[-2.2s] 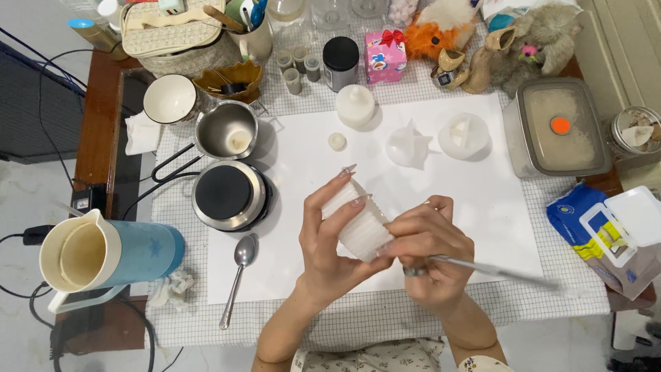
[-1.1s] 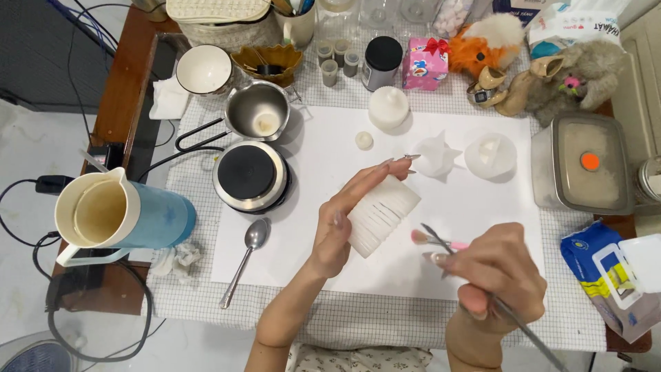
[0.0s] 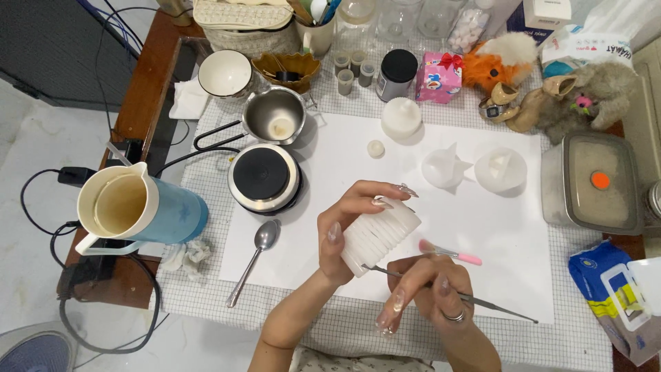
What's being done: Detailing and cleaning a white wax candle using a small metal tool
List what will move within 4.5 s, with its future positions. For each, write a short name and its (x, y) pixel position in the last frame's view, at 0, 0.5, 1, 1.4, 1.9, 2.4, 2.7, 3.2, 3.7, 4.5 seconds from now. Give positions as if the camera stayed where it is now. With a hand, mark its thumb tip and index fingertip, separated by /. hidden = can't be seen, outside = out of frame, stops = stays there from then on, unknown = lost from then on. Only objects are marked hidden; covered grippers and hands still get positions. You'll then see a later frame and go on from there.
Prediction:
white ribbed wax candle: (379, 235) (387, 230) (373, 225) (388, 211) (412, 228) (399, 228) (396, 235) (396, 251) (406, 248) (417, 241)
thin metal carving tool: (450, 292) (461, 291) (485, 293) (440, 236) (464, 249) (443, 248) (442, 253) (449, 268) (459, 255) (476, 256)
left hand: (335, 227)/(382, 213) (351, 225)/(394, 209) (326, 204)/(370, 181) (355, 170)/(390, 153) (396, 214)/(402, 187) (381, 199)/(384, 188) (388, 206)/(395, 190) (393, 227)/(407, 199) (374, 202)/(414, 199) (398, 220)/(377, 234)
right hand: (442, 278)/(397, 303) (432, 269)/(383, 279) (472, 281)/(429, 288) (383, 255)/(421, 185) (391, 257)/(428, 194) (394, 256)/(412, 201) (395, 268)/(406, 205) (384, 289)/(400, 231) (392, 267)/(416, 212) (407, 276)/(432, 216)

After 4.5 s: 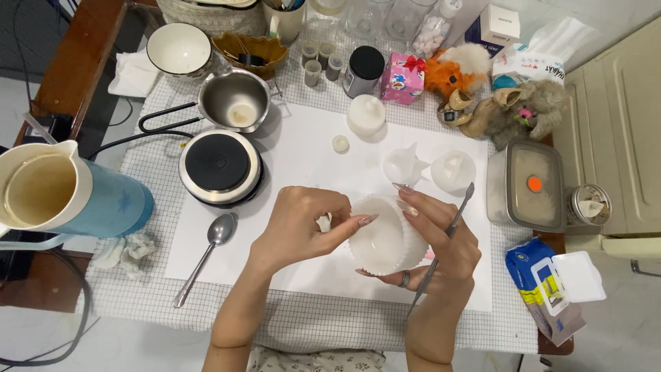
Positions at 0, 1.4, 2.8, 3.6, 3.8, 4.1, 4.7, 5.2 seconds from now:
white ribbed wax candle: (384, 237) (377, 259) (405, 264) (361, 165) (361, 181) (369, 194) (334, 187) (336, 196)
thin metal carving tool: (440, 251) (431, 269) (470, 252) (463, 271) (443, 275) (473, 291) (402, 260) (388, 251)
left hand: (366, 216)/(344, 230) (366, 224)/(334, 244) (358, 234)/(384, 193) (328, 180)/(321, 125) (354, 216)/(351, 155) (361, 226)/(352, 177) (308, 174)/(339, 155) (334, 202)/(336, 159)
right hand: (375, 272)/(400, 213) (357, 301)/(383, 228) (419, 302)/(443, 218) (460, 245)/(452, 224) (419, 235)/(439, 217) (454, 274)/(448, 253) (395, 256)/(414, 236) (370, 243)/(370, 216)

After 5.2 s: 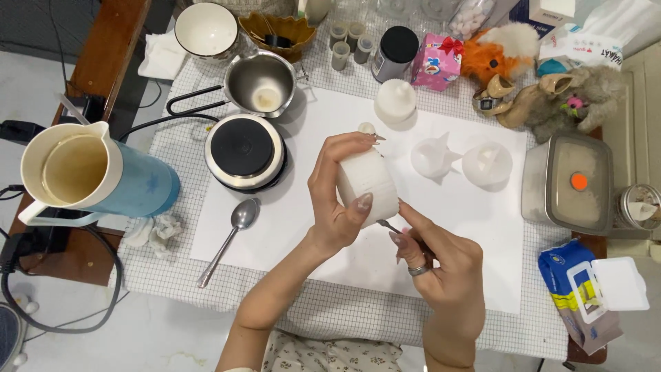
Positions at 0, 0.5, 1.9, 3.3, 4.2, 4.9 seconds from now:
white ribbed wax candle: (368, 187) (367, 192) (360, 185) (364, 192) (364, 191) (372, 201)
left hand: (367, 193)/(369, 147) (378, 218)/(362, 153) (374, 209)/(347, 150) (370, 215)/(348, 161) (368, 216)/(347, 159) (380, 227)/(359, 173)
right hand: (400, 236)/(400, 208) (396, 234)/(390, 207) (382, 237)/(383, 196) (394, 227)/(386, 200) (387, 232)/(384, 198) (419, 239)/(387, 199)

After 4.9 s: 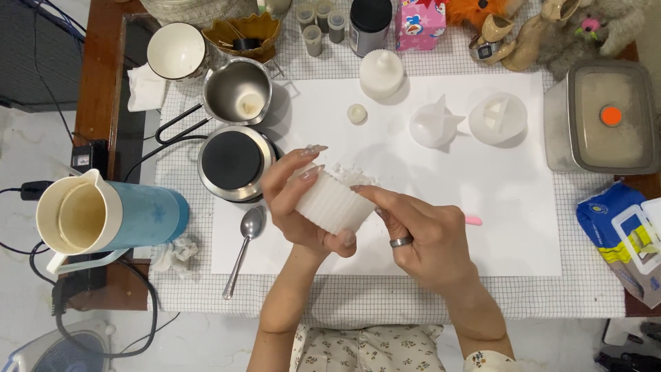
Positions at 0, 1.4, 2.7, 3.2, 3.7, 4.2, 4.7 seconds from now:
white ribbed wax candle: (333, 204) (327, 211) (328, 198) (320, 187) (328, 199) (334, 205) (322, 186)
thin metal carving tool: (411, 229) (421, 251) (423, 244) (426, 239) (414, 254) (428, 246) (427, 242)
left hand: (345, 230)/(314, 176) (340, 242)/(301, 193) (337, 222)/(303, 176) (315, 204)/(297, 155) (332, 224)/(304, 172) (346, 233)/(308, 184) (317, 204)/(300, 153)
right hand: (408, 226)/(361, 192) (384, 226)/(364, 199) (384, 215)/(367, 193) (388, 213)/(372, 182) (376, 223)/(365, 196) (416, 249)/(370, 193) (390, 215)/(375, 180)

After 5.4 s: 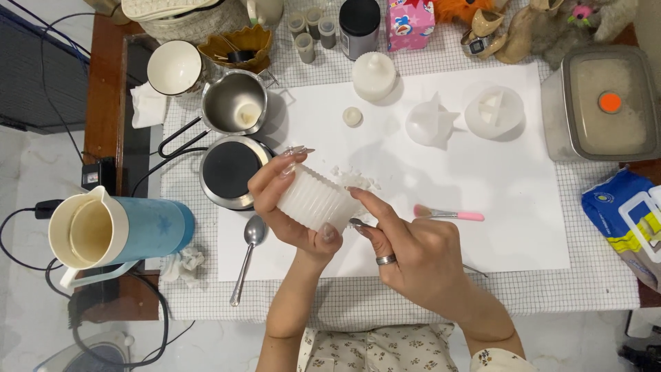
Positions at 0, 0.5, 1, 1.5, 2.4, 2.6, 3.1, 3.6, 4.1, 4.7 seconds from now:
white ribbed wax candle: (316, 203) (310, 179) (325, 187) (322, 199) (328, 202) (332, 203) (321, 198) (326, 208) (331, 204) (334, 206)
thin metal carving tool: (416, 248) (431, 235) (421, 248) (420, 258) (431, 244) (433, 239) (422, 250) (427, 256) (432, 259) (433, 263)
left hand: (321, 225)/(292, 177) (276, 179)/(299, 140) (318, 202)/(306, 155) (322, 226)/(302, 172) (336, 227)/(303, 183) (330, 231)/(309, 176) (323, 224)/(298, 173) (334, 238)/(302, 188) (331, 232)/(311, 176) (330, 233)/(313, 178)
right hand: (371, 221)/(358, 195) (394, 204)/(378, 186) (368, 225)/(368, 191) (370, 228)/(364, 197) (416, 241)/(366, 195) (417, 239)/(367, 188) (375, 227)/(362, 196) (380, 230)/(365, 203) (378, 232)/(369, 205) (375, 233)/(370, 206)

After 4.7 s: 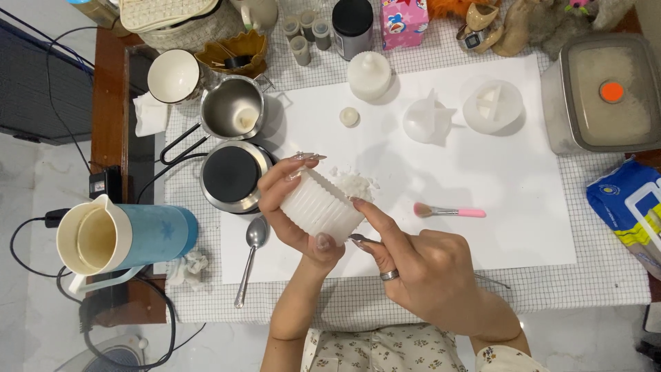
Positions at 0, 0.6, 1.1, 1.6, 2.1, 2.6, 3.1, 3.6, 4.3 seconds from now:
white ribbed wax candle: (321, 208) (319, 210) (319, 212) (326, 207) (323, 215) (296, 171) (302, 170) (294, 163) (325, 182)
thin metal carving tool: (427, 261) (424, 264) (427, 261) (432, 265) (436, 249) (463, 217) (484, 191) (463, 257) (545, 263)
left hand: (317, 235)/(301, 181) (311, 236)/(298, 184) (318, 243)/(296, 188) (320, 232)/(305, 180) (325, 247)/(296, 197) (315, 187)/(285, 131) (304, 185)/(297, 126) (321, 187)/(263, 124) (314, 209)/(313, 136)
right hand: (369, 232)/(362, 207) (362, 235)/(361, 209) (373, 229)/(360, 210) (371, 231)/(366, 206) (418, 239)/(359, 203) (447, 213)/(402, 191) (494, 180)/(480, 167) (415, 244)/(395, 207) (526, 235)/(484, 200)

